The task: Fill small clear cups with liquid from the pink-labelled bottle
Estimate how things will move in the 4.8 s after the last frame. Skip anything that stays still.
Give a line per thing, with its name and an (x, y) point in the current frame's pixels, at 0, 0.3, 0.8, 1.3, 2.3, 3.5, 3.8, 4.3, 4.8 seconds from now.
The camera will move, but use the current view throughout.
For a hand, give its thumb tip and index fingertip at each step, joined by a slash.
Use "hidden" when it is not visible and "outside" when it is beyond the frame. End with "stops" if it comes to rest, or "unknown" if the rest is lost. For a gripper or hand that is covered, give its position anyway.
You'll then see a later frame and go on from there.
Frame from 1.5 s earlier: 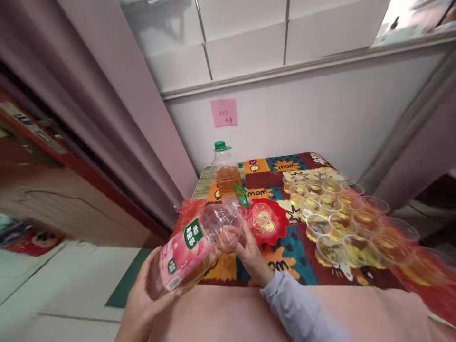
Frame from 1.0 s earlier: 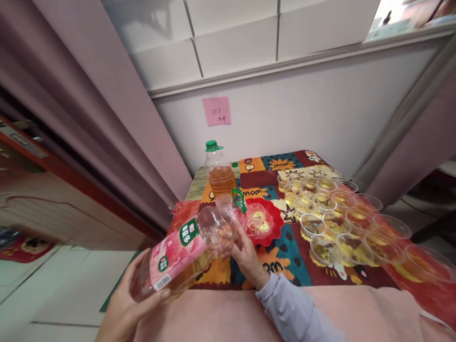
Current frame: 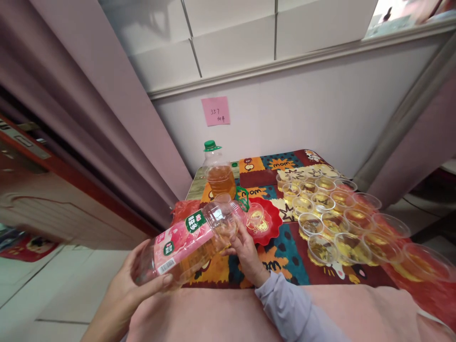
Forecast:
pink-labelled plastic bottle: (188, 243) (189, 241) (189, 240) (191, 239) (193, 236) stops

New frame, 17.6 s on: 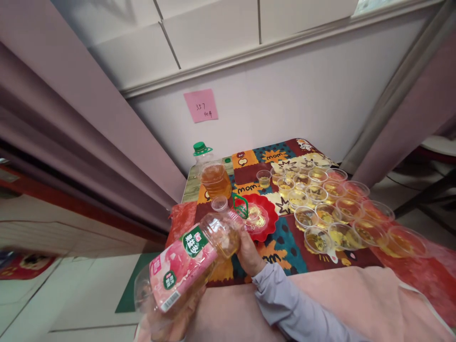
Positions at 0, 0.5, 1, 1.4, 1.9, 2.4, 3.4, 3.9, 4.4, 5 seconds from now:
left hand: (154, 278)/(172, 258) (146, 281)/(172, 259) (158, 279)/(171, 259) (159, 286)/(169, 257) (156, 283)/(172, 255) (157, 283)/(174, 253) (155, 283)/(174, 255) stops

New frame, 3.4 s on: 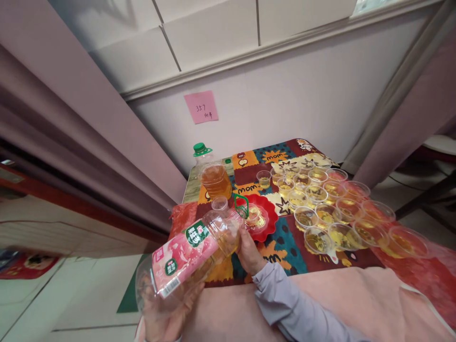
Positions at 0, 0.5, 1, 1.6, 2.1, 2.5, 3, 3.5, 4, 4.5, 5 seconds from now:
pink-labelled plastic bottle: (190, 253) (190, 253) (190, 252) (190, 253) (190, 251) (190, 251) (190, 255) (190, 263) (192, 258) (181, 262) (183, 262)
left hand: (155, 283)/(174, 255) (156, 284)/(173, 253) (151, 281)/(175, 253) (153, 283)/(172, 260) (145, 280)/(179, 251) (145, 280)/(179, 251) (156, 275)/(179, 256) unknown
right hand: (240, 224)/(225, 220) (241, 223)/(225, 219) (240, 222)/(225, 218) (240, 223)/(224, 220) (241, 222)/(224, 219) (240, 222)/(225, 219) (239, 222)/(225, 218) (216, 243)/(216, 233) (204, 260)/(205, 234) (268, 223)/(276, 208) (273, 232)/(273, 215)

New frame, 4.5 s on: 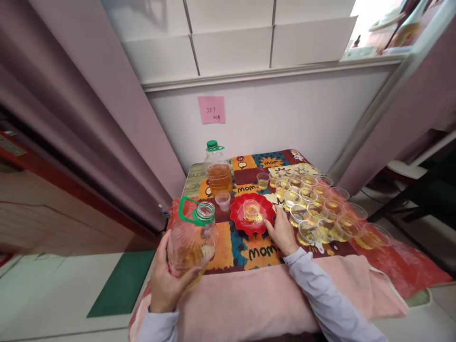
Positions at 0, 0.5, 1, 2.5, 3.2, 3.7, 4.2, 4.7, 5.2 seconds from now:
small clear plastic cup: (251, 210) (251, 210) (245, 216) (267, 188) (267, 196) stops
small clear plastic cup: (223, 199) (223, 199) (223, 199) (223, 199) (223, 201) (222, 199) (225, 186) (249, 218) (252, 214)
right hand: (267, 218)/(274, 205) (270, 226)/(270, 212) (244, 223)/(244, 203) (266, 192)/(266, 181) (228, 202)/(224, 199) (223, 203)/(220, 205) (229, 188)/(227, 191) (253, 219)/(251, 219) (264, 221)/(272, 208)

